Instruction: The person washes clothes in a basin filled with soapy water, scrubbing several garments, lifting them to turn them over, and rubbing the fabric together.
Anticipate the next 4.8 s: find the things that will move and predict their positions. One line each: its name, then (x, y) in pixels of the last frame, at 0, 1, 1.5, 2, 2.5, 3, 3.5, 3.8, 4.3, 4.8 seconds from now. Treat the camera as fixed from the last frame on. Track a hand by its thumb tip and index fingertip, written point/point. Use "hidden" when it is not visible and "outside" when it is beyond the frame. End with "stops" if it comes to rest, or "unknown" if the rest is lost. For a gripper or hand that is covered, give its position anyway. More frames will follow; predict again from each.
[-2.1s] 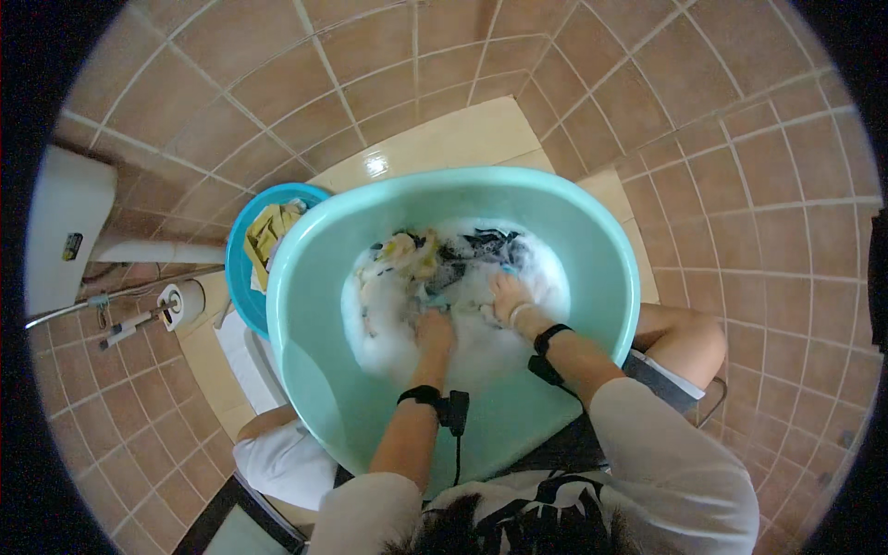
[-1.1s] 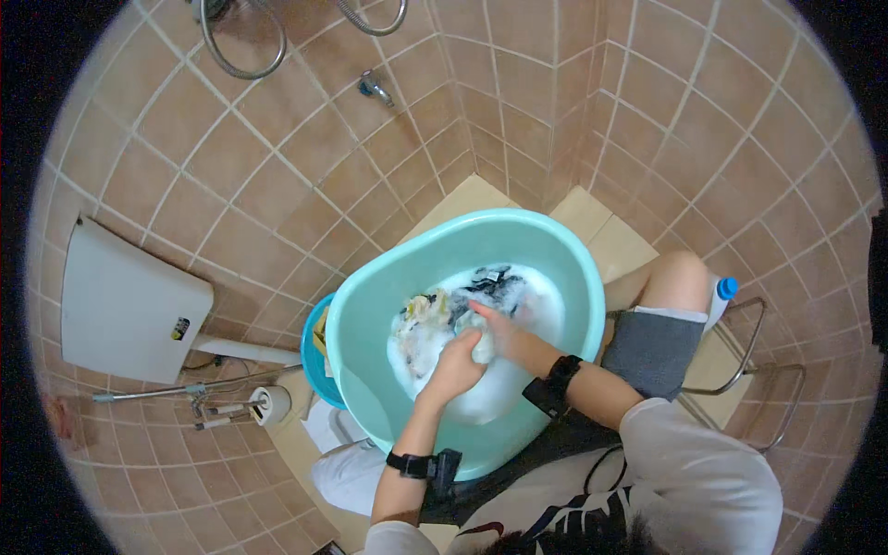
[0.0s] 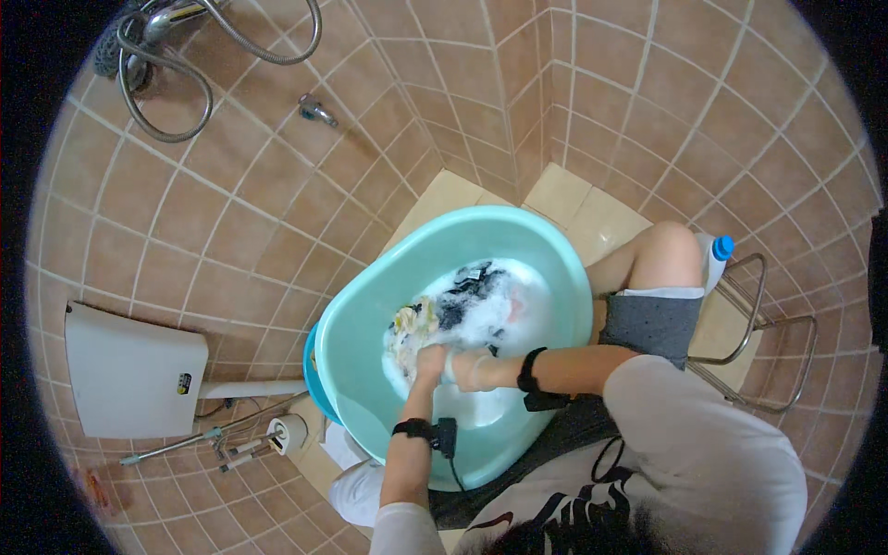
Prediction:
white and light blue patterned garment: (450, 365) (325, 375) stops
yellow garment with black print: (412, 325) (433, 325) (488, 327) (470, 335) (490, 340) (482, 358) (463, 316) (448, 277) (458, 276) (441, 334)
cream white garment: hidden hidden hidden hidden hidden hidden (429, 370) (413, 327) (416, 326) (470, 299)
left hand: (447, 352)/(444, 348) (354, 325)/(351, 325) (467, 332)/(493, 327) (449, 328)/(461, 315) (454, 366)/(428, 363) (474, 379)/(463, 383) (396, 343)/(400, 348) (385, 320)/(388, 325) (379, 317)/(387, 315) (473, 354)/(459, 346)
right hand: (465, 380)/(461, 373) (445, 353)/(446, 347) (482, 323)/(486, 316) (449, 327)/(455, 322) (510, 329)/(495, 302) (515, 346)/(502, 330) (499, 291)/(480, 292) (478, 251)/(453, 253) (442, 342)/(418, 307) (488, 257)/(481, 234)

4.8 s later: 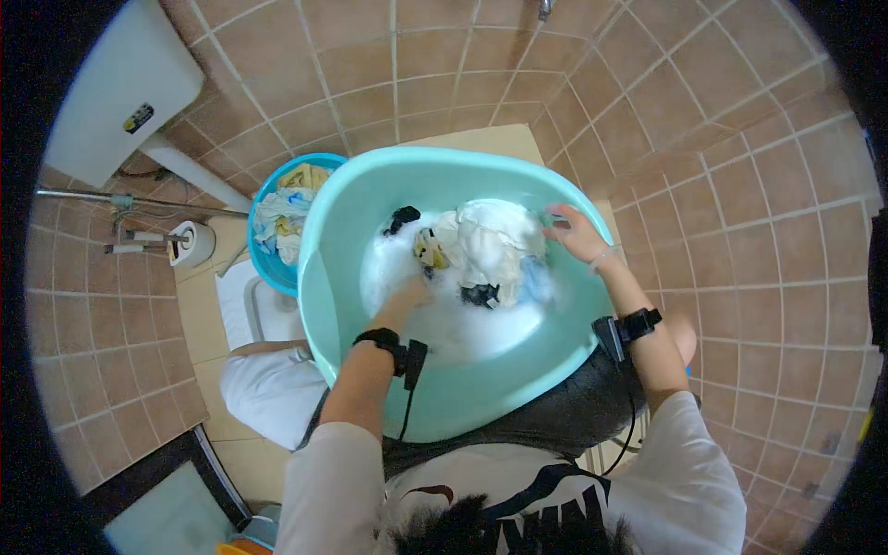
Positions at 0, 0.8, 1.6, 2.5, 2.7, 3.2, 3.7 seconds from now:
yellow garment with black print: (431, 247) (431, 247) (431, 247) (459, 264) (450, 239) (438, 256) (438, 256)
cream white garment: (486, 246) (486, 246) (490, 245) (512, 248) (487, 254) (479, 245) (553, 259)
peach and red garment: hidden (460, 322) (567, 244) (552, 248) stops
left hand: (434, 292)/(423, 275) (442, 307)/(433, 302) (482, 244)/(471, 224) (472, 215)/(474, 220) (441, 220)/(438, 215) (395, 261)/(398, 257) (479, 239)/(472, 229)
right hand: (547, 230)/(551, 206) (549, 251)/(540, 230) (573, 245)/(574, 223) (549, 254)/(540, 228) (527, 253)/(524, 244) (445, 268)/(446, 264) (587, 162)/(578, 164)

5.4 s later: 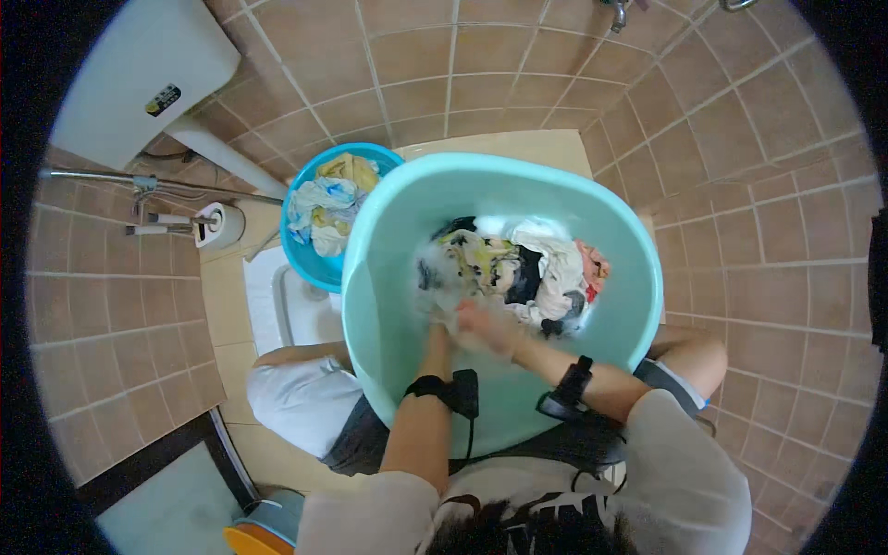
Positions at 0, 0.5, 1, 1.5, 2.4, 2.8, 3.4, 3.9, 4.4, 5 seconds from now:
pale pink garment: hidden hidden hidden hidden hidden hidden (541, 298) (558, 289) (622, 304) (505, 269)
cream white garment: (447, 305) (447, 307) (446, 286) (523, 264) (579, 294) (592, 304) (579, 324) stops
left hand: (440, 298)/(448, 299) (427, 289)/(448, 289) (426, 281)/(443, 271) (486, 240)/(493, 238) (512, 248)/(513, 243) (466, 228)/(464, 234) (535, 283)/(530, 277) (559, 280)/(558, 273) (625, 220)/(636, 201) (415, 245)/(424, 218)
right hand: (459, 321)/(455, 317) (461, 288)/(469, 277) (437, 321)/(435, 308) (562, 248)/(564, 254) (662, 247)/(657, 240) (709, 263)/(705, 253) (576, 305)/(580, 296) (583, 279)/(586, 267) (598, 267)/(594, 248) (582, 268)/(579, 248)

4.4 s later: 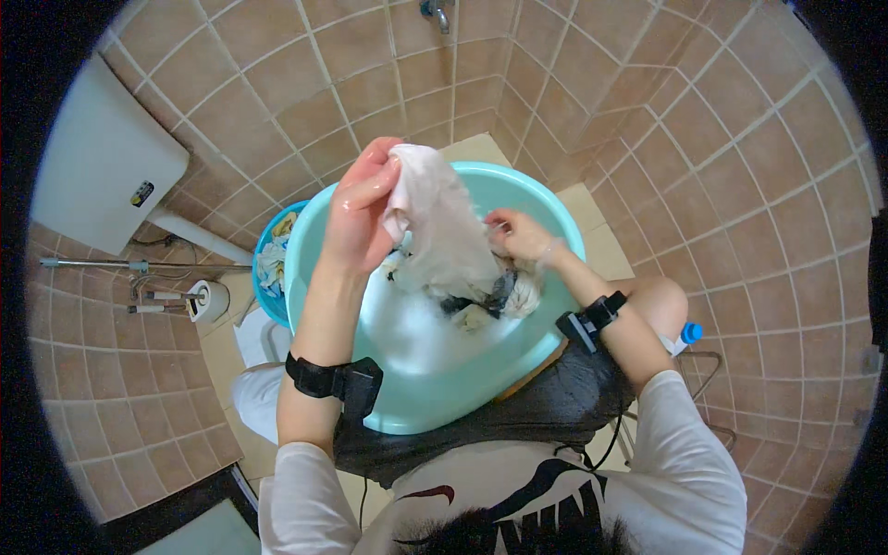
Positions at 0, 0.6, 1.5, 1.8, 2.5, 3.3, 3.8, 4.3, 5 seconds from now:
pale pink garment: (437, 222) (395, 251) (431, 324) (407, 317) (406, 322) (413, 343) (431, 308) (440, 292) (411, 318)
left hand: (386, 157)/(401, 142) (310, 247)/(316, 228) (374, 317)/(377, 313) (413, 329)/(400, 305) (402, 320)/(415, 317) (385, 317)/(405, 315) (401, 289)/(419, 287) (428, 283)/(422, 288) (525, 283)/(515, 257)
right hand: (499, 232)/(492, 218) (461, 229)/(459, 216) (472, 315)/(477, 305) (434, 332)/(414, 304) (382, 332)/(388, 319) (394, 323)/(409, 326) (410, 270)/(417, 271) (485, 250)/(477, 240) (597, 366)/(603, 352)

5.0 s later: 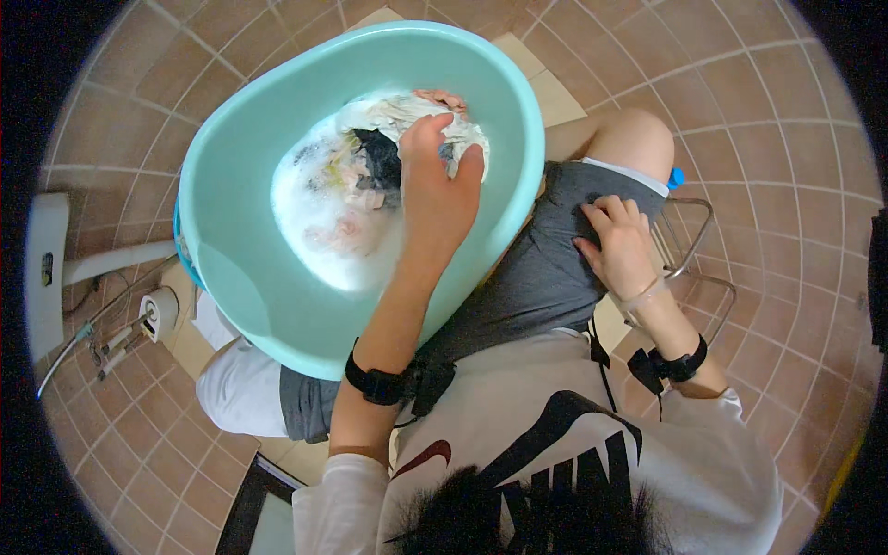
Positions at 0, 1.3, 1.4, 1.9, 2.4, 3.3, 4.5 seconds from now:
pale pink garment: (352, 230) (352, 230) (352, 230) (352, 230) (368, 234) (400, 166) (365, 92)
left hand: (473, 148)/(450, 117) (494, 59)/(479, 43) (491, 67)/(476, 51) (426, 105)/(416, 102) (333, 221)/(343, 216) (362, 142)/(380, 129) (208, 89)/(215, 119)
right hand: (588, 234)/(592, 217) (583, 248)/(580, 242) (583, 240)/(581, 235) (560, 219)/(560, 217) (373, 204)/(367, 205) (356, 129)/(365, 137) outside

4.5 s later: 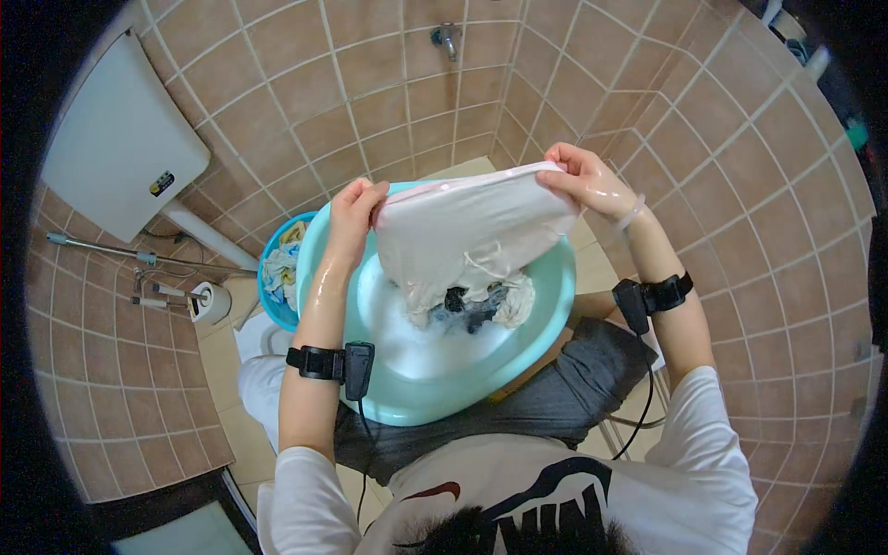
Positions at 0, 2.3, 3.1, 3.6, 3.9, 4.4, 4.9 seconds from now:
pale pink garment: (472, 229) (437, 321) (436, 312) (416, 339) (436, 342) (400, 313) (429, 291)
left hand: (384, 179)/(381, 200) (419, 295)/(423, 298) (421, 275)/(437, 280) (394, 319)/(390, 325) (414, 319)/(415, 318) (393, 292)/(405, 290) (411, 260)/(434, 261)
right hand: (542, 175)/(549, 171) (436, 285)/(441, 285) (419, 277)/(433, 288) (408, 307)/(414, 297) (430, 321)/(434, 312) (379, 283)/(385, 291) (415, 267)/(424, 278)

